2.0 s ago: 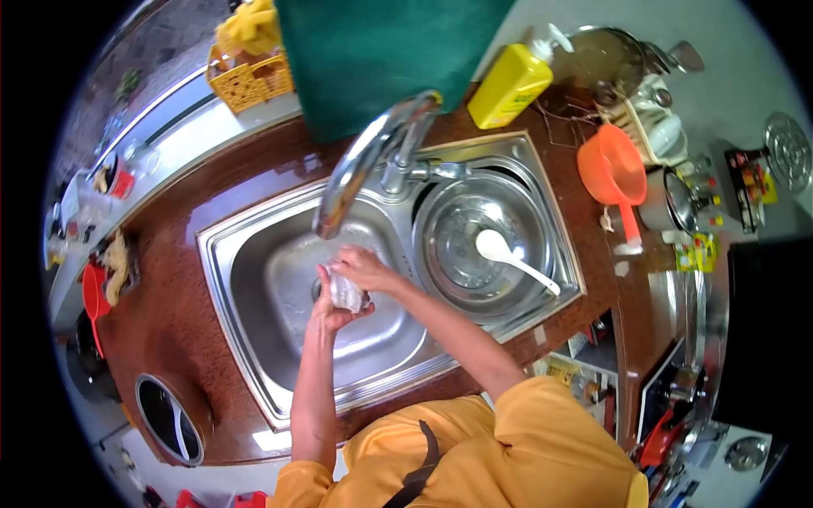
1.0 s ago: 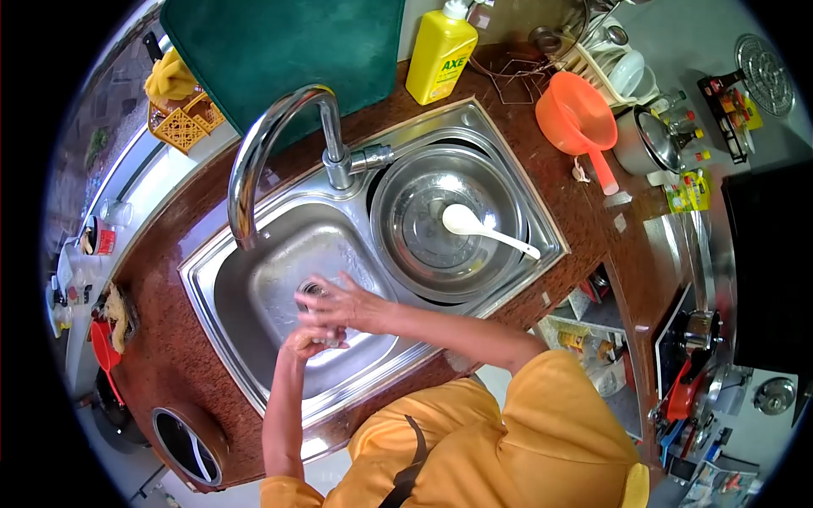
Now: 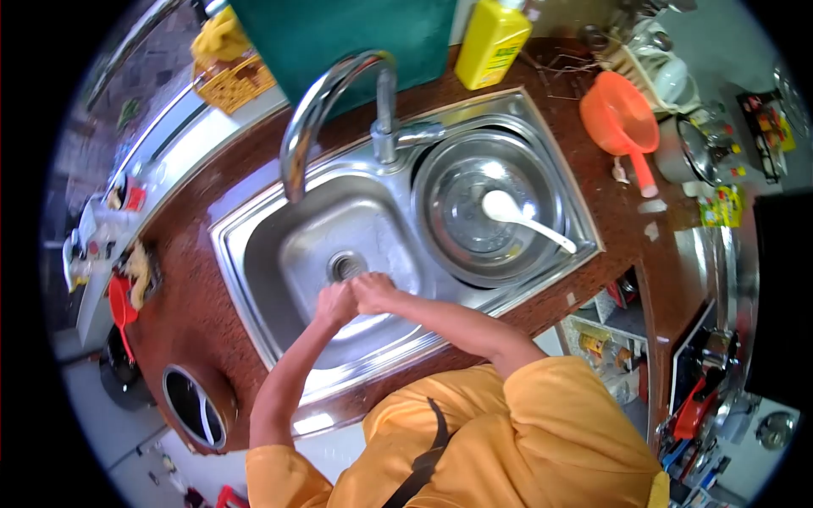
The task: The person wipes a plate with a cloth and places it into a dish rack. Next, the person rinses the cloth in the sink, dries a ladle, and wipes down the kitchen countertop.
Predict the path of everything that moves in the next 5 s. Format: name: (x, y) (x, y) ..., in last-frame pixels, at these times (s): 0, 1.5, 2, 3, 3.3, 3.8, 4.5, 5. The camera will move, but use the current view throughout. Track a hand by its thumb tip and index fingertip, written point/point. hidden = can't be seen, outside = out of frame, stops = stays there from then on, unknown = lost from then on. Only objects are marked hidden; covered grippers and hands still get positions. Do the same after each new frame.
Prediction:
white dishcloth: hidden (375, 265) (361, 295) (381, 316) (345, 318) (374, 330) (362, 341) (319, 357)
small garlic piece: (620, 171) (620, 171) (620, 171) (620, 171) (620, 171) (620, 171) (537, 209) (418, 263)
left hand: (357, 300)/(352, 294) (298, 312)/(312, 304) (339, 311)/(336, 295) (337, 307)/(349, 312) (326, 313)/(333, 311) (400, 324)/(386, 300) (353, 313)/(355, 308) (324, 333)/(325, 325)
right hand: (362, 299)/(361, 293) (391, 260)/(386, 255) (391, 271)/(388, 263) (355, 309)/(339, 317) (340, 326)/(330, 313) (439, 268)/(438, 248) (611, 175)/(618, 169) (425, 274)/(423, 254)

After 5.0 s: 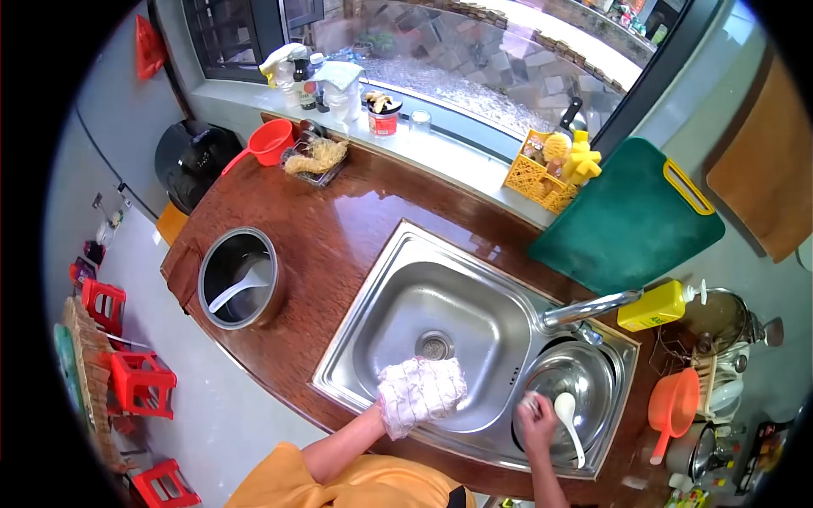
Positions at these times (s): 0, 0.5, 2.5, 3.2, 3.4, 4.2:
white dishcloth: (419, 392) (376, 351) (415, 438) (418, 437) (389, 394) (394, 394)
small garlic piece: (530, 400) (428, 344) hidden hidden hidden hidden
left hand: (443, 384)/(450, 380) (394, 330)/(413, 328) (441, 438)/(446, 427) (437, 442)/(432, 433) (408, 378)/(410, 379) (404, 394)/(414, 376)
right hand: (522, 408)/(531, 397) (407, 350)/(425, 332) (454, 447)/(457, 445) outside (417, 497)/(420, 498) (430, 450)/(434, 452)

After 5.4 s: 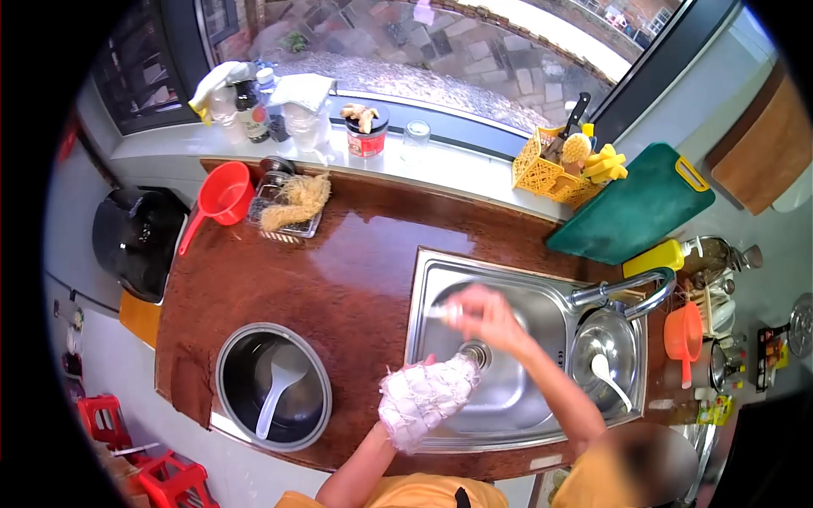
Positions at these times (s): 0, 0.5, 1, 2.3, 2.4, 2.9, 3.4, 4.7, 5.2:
white dishcloth: (427, 396) (445, 392) (454, 395) (466, 384) (501, 397) (509, 380) (514, 351) (527, 379) (507, 349)
white plastic ladle: (608, 380) (608, 380) (606, 378) (518, 395) (532, 397) (534, 383) (527, 375) (530, 363) (552, 379)
small garlic piece: (443, 311) (457, 172) stops
left hand: (431, 365)/(442, 359) (471, 388)/(471, 374) (468, 393)/(463, 378) (483, 379)/(492, 358) (501, 395)/(509, 374) (504, 369)/(505, 360) (510, 342)/(515, 332) (528, 382)/(534, 375) (518, 356)/(514, 339)
right hand: (453, 315)/(451, 304) (490, 204)/(501, 197) (617, 388)/(621, 386) (548, 408)/(541, 406) (551, 409)/(545, 406) (563, 407)/(560, 402) (547, 402)/(549, 390) (547, 399)/(547, 389) (565, 401)/(562, 392)

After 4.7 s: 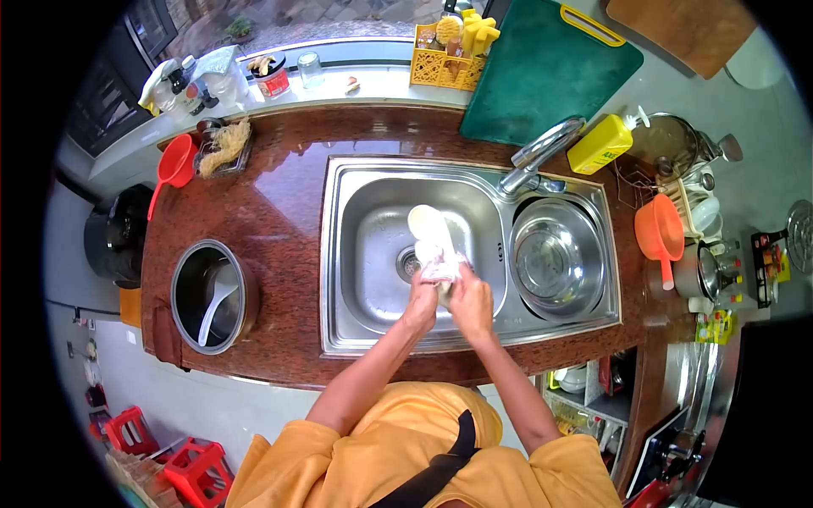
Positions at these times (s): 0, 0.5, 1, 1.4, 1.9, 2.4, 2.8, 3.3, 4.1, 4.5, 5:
white dishcloth: (438, 263) (401, 227) (400, 274) (306, 350) (326, 324) (486, 383) (516, 431) (460, 433) hidden hidden (393, 414)
white plastic ladle: (437, 244) (455, 254) (399, 211) (281, 213) (256, 226) stops
rice cooker pot with rice paddle: (213, 296) (213, 296) (213, 296) (213, 296) (213, 296) (213, 296) (213, 296) (210, 296) (183, 213) (249, 166) (267, 156)
left hand: (438, 266)/(447, 259) (412, 232)/(410, 217) (374, 254)/(393, 247) (305, 321)/(314, 316) (352, 334)/(344, 305) (403, 339)/(402, 317) (241, 371)/(255, 363) (196, 320)/(202, 318) (168, 236)/(174, 237) (230, 182)/(239, 182) (251, 159)/(254, 169)
right hand: (456, 279)/(458, 270) (472, 279)/(470, 270) (417, 254)/(412, 231) (300, 239)/(293, 214) (366, 288)/(359, 278) (482, 372)/(477, 337) (488, 429)/(503, 400) (441, 429)/(445, 398) unknown

